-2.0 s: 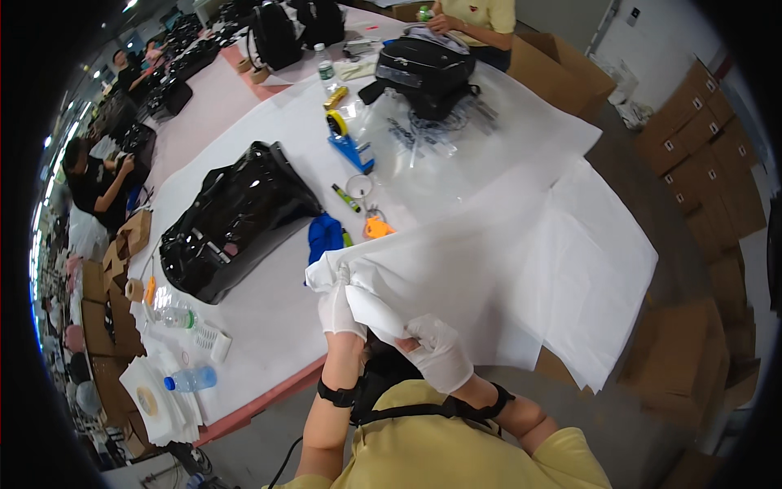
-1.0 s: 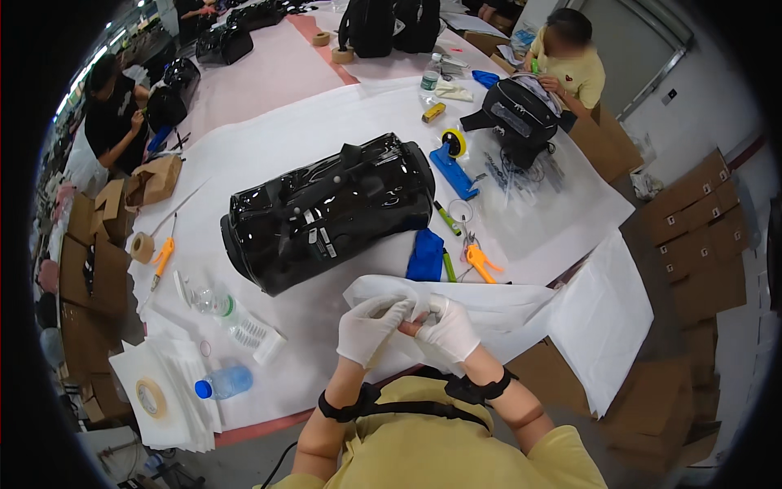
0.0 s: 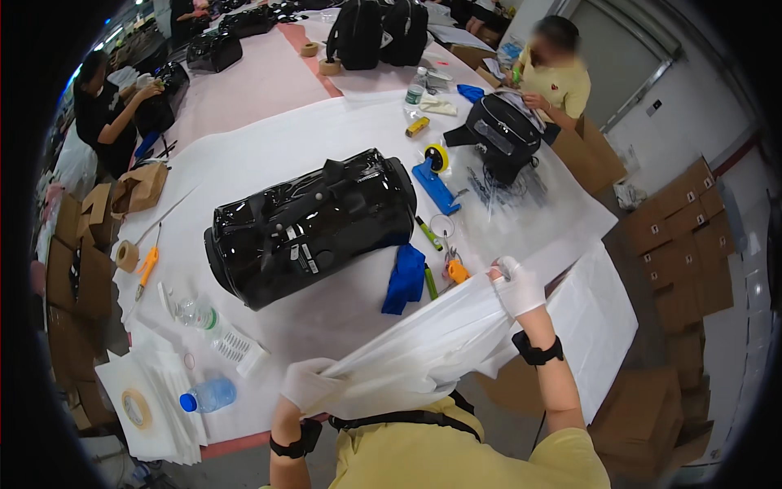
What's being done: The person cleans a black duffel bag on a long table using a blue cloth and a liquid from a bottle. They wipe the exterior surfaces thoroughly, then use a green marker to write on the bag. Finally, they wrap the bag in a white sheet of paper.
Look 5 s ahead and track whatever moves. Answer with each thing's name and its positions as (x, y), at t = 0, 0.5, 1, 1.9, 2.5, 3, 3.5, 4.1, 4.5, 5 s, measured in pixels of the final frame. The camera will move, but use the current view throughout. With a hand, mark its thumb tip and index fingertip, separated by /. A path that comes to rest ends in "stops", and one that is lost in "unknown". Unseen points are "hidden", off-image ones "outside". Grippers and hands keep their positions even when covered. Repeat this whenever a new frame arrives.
white translucent wrapping bag: (415, 348) (417, 310) (386, 359) (295, 105) (275, 157) (281, 201) (274, 210) (285, 233) (289, 197) (289, 191)
left hand: (343, 375)/(340, 371) (266, 366)/(266, 356) (330, 298)/(304, 275) (113, 131)/(115, 124) (191, 272)/(198, 269) (227, 296)/(220, 289) (222, 296)/(213, 291) (229, 308)/(218, 306) (212, 280)/(191, 273) (261, 255)/(256, 253)
right hand: (488, 276)/(494, 270) (554, 244)/(556, 235) (437, 355)/(415, 336) (489, 9)/outside (409, 176)/(402, 166) (424, 213)/(425, 208) (413, 176)/(414, 178) (408, 228)/(411, 223) (410, 214)/(414, 187) (376, 209)/(380, 194)

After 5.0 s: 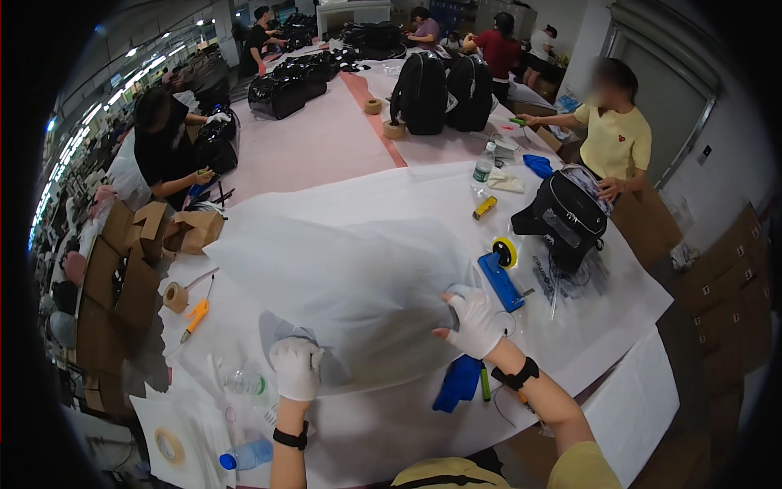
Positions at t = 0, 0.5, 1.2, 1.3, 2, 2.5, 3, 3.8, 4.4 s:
white translucent wrapping bag: (354, 293) (357, 318) (370, 316) (376, 318) (389, 329) (374, 335) (377, 320) (364, 333) (375, 331)
left hand: (321, 350)/(315, 349) (301, 406)/(298, 400) (379, 373)/(377, 365) (355, 369)/(352, 361) (304, 366)/(300, 359) (273, 376)/(269, 371) (284, 361)/(283, 357) (286, 373)/(285, 372) (291, 364)/(291, 363)
right hand: (443, 321)/(449, 307) (414, 398)/(412, 393) (469, 293)/(471, 300) (466, 288)/(469, 296) (491, 312)/(491, 311) (489, 287)/(486, 286) (489, 290)/(483, 297) (486, 284)/(479, 283) (490, 292)/(484, 295)

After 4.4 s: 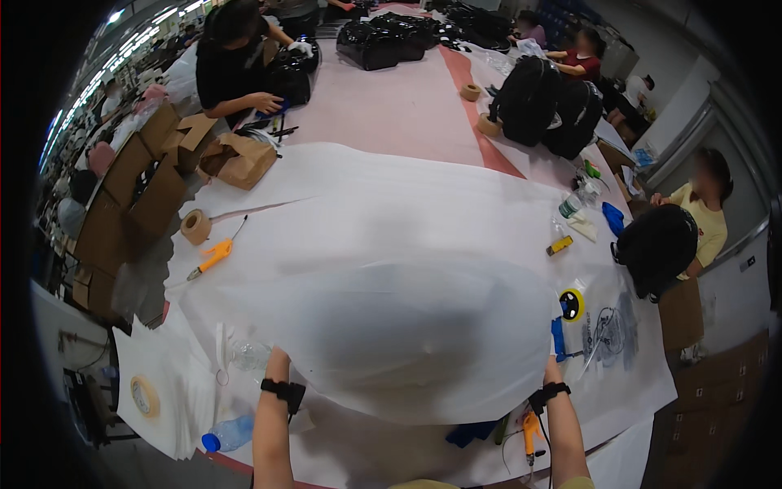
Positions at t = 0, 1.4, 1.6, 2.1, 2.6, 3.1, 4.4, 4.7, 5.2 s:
white translucent wrapping bag: (409, 336) (428, 321) (415, 338) (374, 400) (472, 441) (441, 465) (468, 377) (462, 378) (437, 379)
glossy black duffel bag: (412, 333) (438, 397) (436, 407) (437, 391) stops
left hand: (305, 341)/(304, 339) (277, 361)/(277, 347) (271, 387)/(272, 379) outside/(229, 486) (187, 480)/(183, 468) outside (464, 423)/(455, 407) (474, 436)/(463, 412) (489, 419)/(482, 407)
right hand: (535, 334)/(528, 335) (564, 333)/(545, 339) (572, 336)/(556, 340) (434, 349)/(426, 337) (632, 341)/(627, 336) (468, 481)/(459, 464) (500, 430)/(510, 406) (594, 338)/(623, 326) (437, 419)/(421, 416)

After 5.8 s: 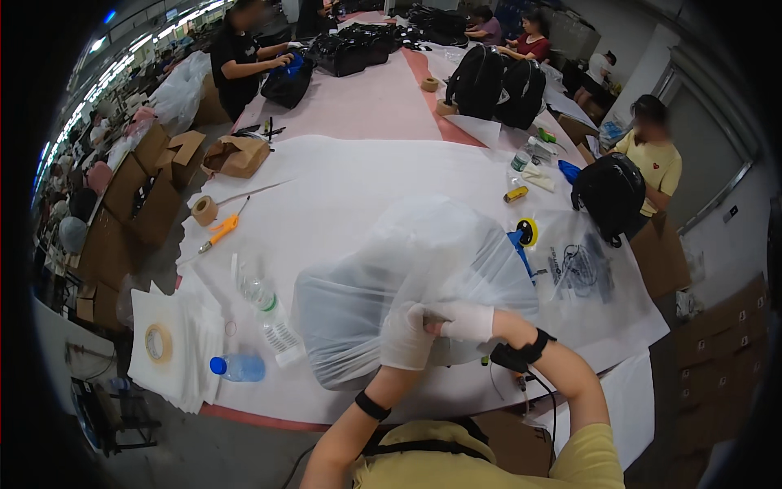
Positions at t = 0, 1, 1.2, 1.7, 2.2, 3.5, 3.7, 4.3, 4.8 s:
white translucent wrapping bag: (409, 281) (429, 295) (429, 290) (433, 296) (429, 297) (439, 295) (435, 294) stops
strip of clear tape: hidden hidden hidden hidden hidden hidden hidden (534, 289) (567, 255)
left hand: (439, 319)/(431, 316) (397, 296)/(404, 286) (405, 313)/(410, 299) (420, 313)/(423, 297) (400, 323)/(401, 311) (430, 358)/(424, 316) (425, 360)/(418, 315) (428, 351)/(427, 309) (434, 346)/(433, 303)
right hand: (434, 330)/(421, 317) (417, 368)/(414, 356) (393, 335)/(392, 325) (402, 371)/(410, 344) (399, 342)/(402, 325) (541, 256)/(543, 255) (529, 261)/(534, 268) (535, 296)/(536, 302) (567, 260)/(567, 261)

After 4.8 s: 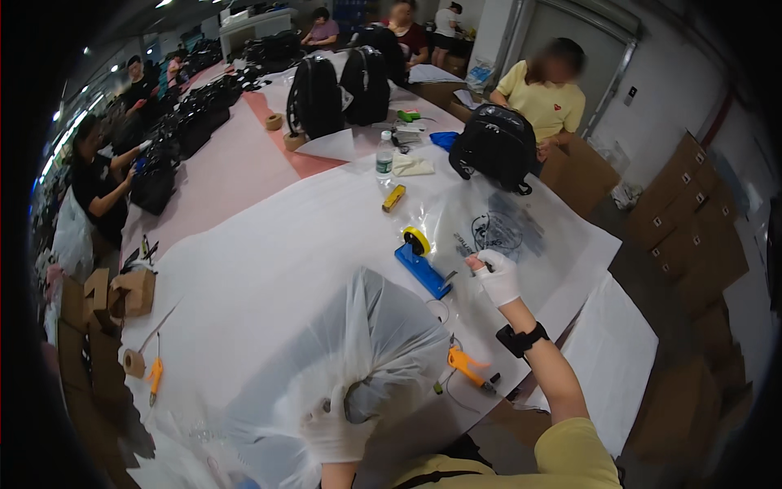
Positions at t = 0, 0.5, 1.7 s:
white translucent wrapping bag: (342, 367) (325, 383) (339, 374)
strip of clear tape: (467, 256) (340, 384) hidden
left hand: (371, 419)/(343, 386) (378, 417)/(347, 395) (362, 432)/(311, 405)
right hand: (469, 262)/(470, 261) (332, 383)/(347, 390) (437, 266)/(450, 264)

